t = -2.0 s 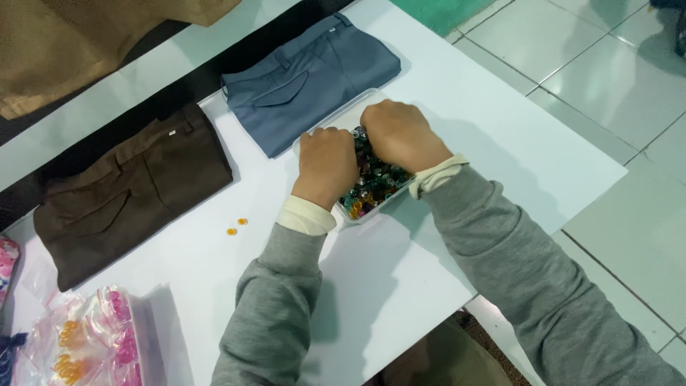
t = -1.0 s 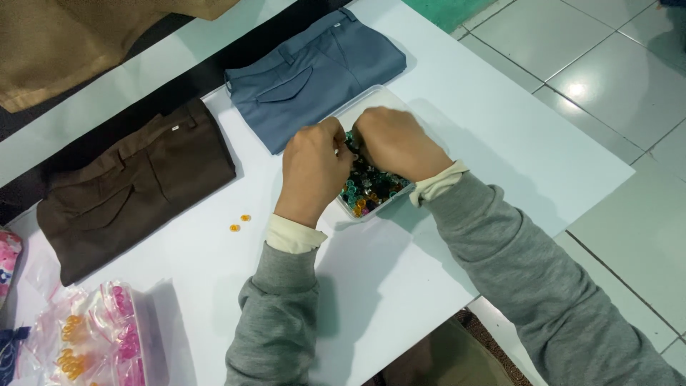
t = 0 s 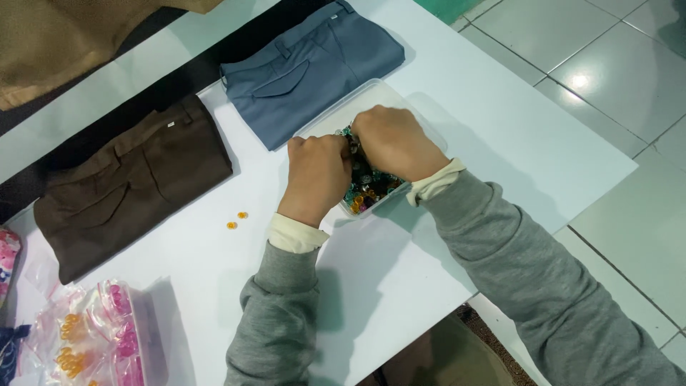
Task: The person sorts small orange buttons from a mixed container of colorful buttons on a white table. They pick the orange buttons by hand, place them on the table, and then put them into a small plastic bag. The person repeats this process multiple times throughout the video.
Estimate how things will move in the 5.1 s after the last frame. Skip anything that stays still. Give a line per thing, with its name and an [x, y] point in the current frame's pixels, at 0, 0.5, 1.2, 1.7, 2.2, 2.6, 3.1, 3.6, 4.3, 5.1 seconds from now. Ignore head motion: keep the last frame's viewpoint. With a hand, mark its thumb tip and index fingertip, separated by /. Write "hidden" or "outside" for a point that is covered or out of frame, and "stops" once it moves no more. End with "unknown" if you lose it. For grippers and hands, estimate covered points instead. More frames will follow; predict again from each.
small orange button: hidden hidden [242, 253] [236, 245] [233, 246] [239, 243] [239, 243] [241, 240] stops
small orange button: hidden hidden hidden hidden [237, 241] [241, 240] [239, 244] [243, 239] [249, 233] [249, 233]
left hand: [343, 162]/[344, 166] [341, 133]/[343, 126] [239, 259]/[233, 252] [235, 253]/[233, 246] [233, 255]/[230, 246] [226, 246]/[224, 239] [236, 255]/[233, 252] [240, 252]/[241, 271] [341, 151]/[351, 137] [331, 165]/[338, 156]
right hand: [369, 143]/[374, 148] [362, 121]/[368, 128] [262, 215]/[244, 213] [245, 246]/[240, 240] [240, 243]/[236, 235] [241, 231]/[237, 223] [244, 239]/[242, 234] [233, 233]/[266, 234] [375, 135]/[370, 142] [362, 132]/[364, 144]

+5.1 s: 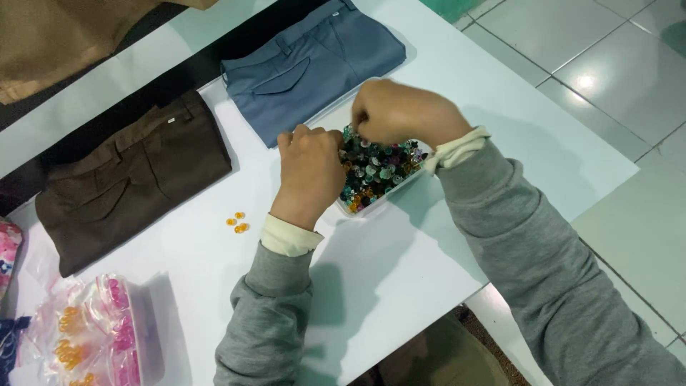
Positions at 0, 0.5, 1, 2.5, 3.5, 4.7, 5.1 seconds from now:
left hand: [328, 159]/[335, 150] [330, 164]/[340, 156] [309, 147]/[330, 141] [312, 159]/[323, 150] [326, 143]/[334, 136] [339, 134]/[341, 123] [342, 139]/[340, 124]
right hand: [359, 126]/[362, 139] [368, 133]/[376, 139] [348, 142]/[338, 157] [358, 133]/[361, 136] [360, 141]/[358, 141] [384, 125]/[384, 127] [357, 112]/[356, 122]

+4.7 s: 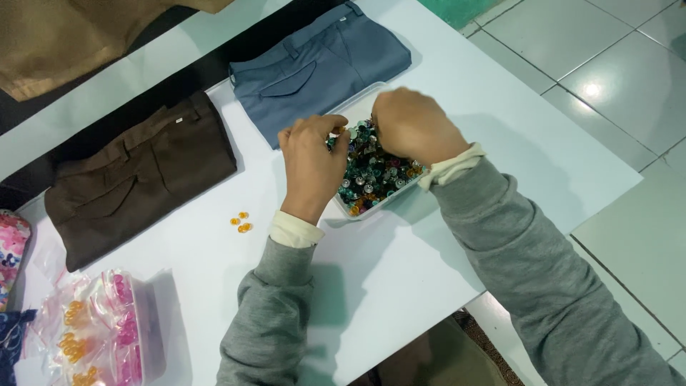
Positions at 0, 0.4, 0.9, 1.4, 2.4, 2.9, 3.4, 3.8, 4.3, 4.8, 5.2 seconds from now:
small orange button: hidden hidden hidden [329, 100] [245, 237] [250, 238] [247, 235] [250, 232] stops
small orange button: hidden [336, 131] hidden hidden [244, 235] stops
left hand: [345, 136]/[347, 125] [347, 141]/[346, 126] [343, 129]/[342, 119] [301, 179]/[303, 171] [244, 246]/[244, 244] [232, 245]/[224, 233] [238, 242]/[235, 226] [225, 259]/[241, 272] [310, 177]/[324, 169] [333, 144]/[341, 136] [346, 128]/[347, 115]
right hand: [389, 128]/[390, 130] [363, 115]/[362, 124] [359, 114]/[354, 119] [324, 109]/[317, 100] [251, 240]/[245, 237] [252, 232]/[249, 227] [254, 233]/[250, 230] [244, 256]/[273, 266] [383, 119]/[392, 134] [370, 136]/[360, 135] [354, 114]/[357, 131]

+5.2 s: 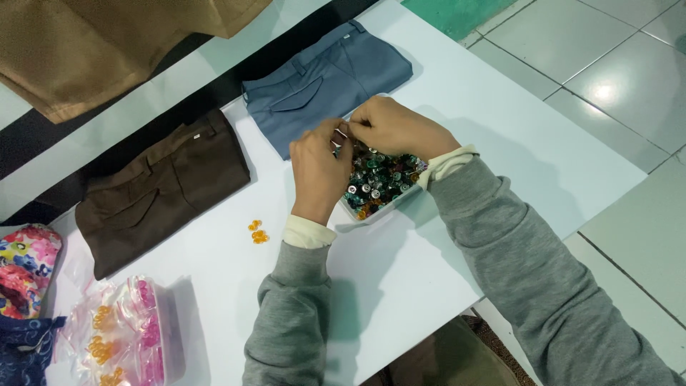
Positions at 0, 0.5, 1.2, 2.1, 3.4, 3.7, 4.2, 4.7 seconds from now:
small orange button: hidden hidden hidden [294, 143] [268, 250] stops
small orange button: hidden hidden hidden [255, 237] [248, 247] [249, 244] [253, 251] [253, 251]
left hand: [347, 142]/[348, 130] [333, 159]/[333, 152] [342, 152]/[347, 144] [254, 238]/[254, 236] [254, 264]/[248, 247] [251, 260]/[247, 241] [252, 259]/[232, 232] [282, 295]/[253, 266]
right hand: [355, 129]/[359, 144] [350, 164]/[355, 163] [354, 144]/[344, 144] [288, 150]/[280, 150] [264, 251]/[253, 244] [267, 245]/[252, 240] [273, 237]/[258, 224] [265, 275]/[256, 265]

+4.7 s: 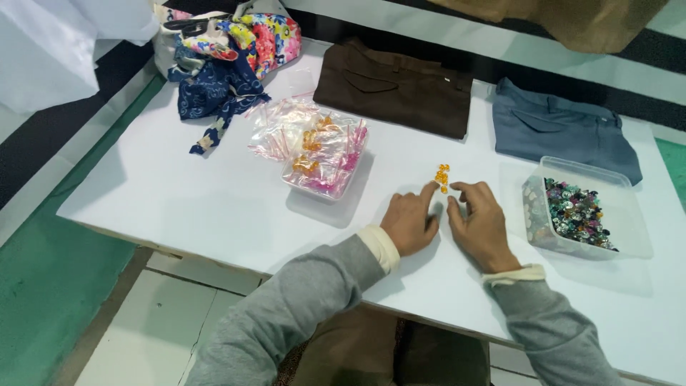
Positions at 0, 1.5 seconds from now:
small clear zip bag: [301, 81] [278, 110]
left hand: [436, 221]/[436, 186] [271, 121]/[266, 112]
right hand: [455, 198]/[452, 187] [273, 99]/[271, 102]

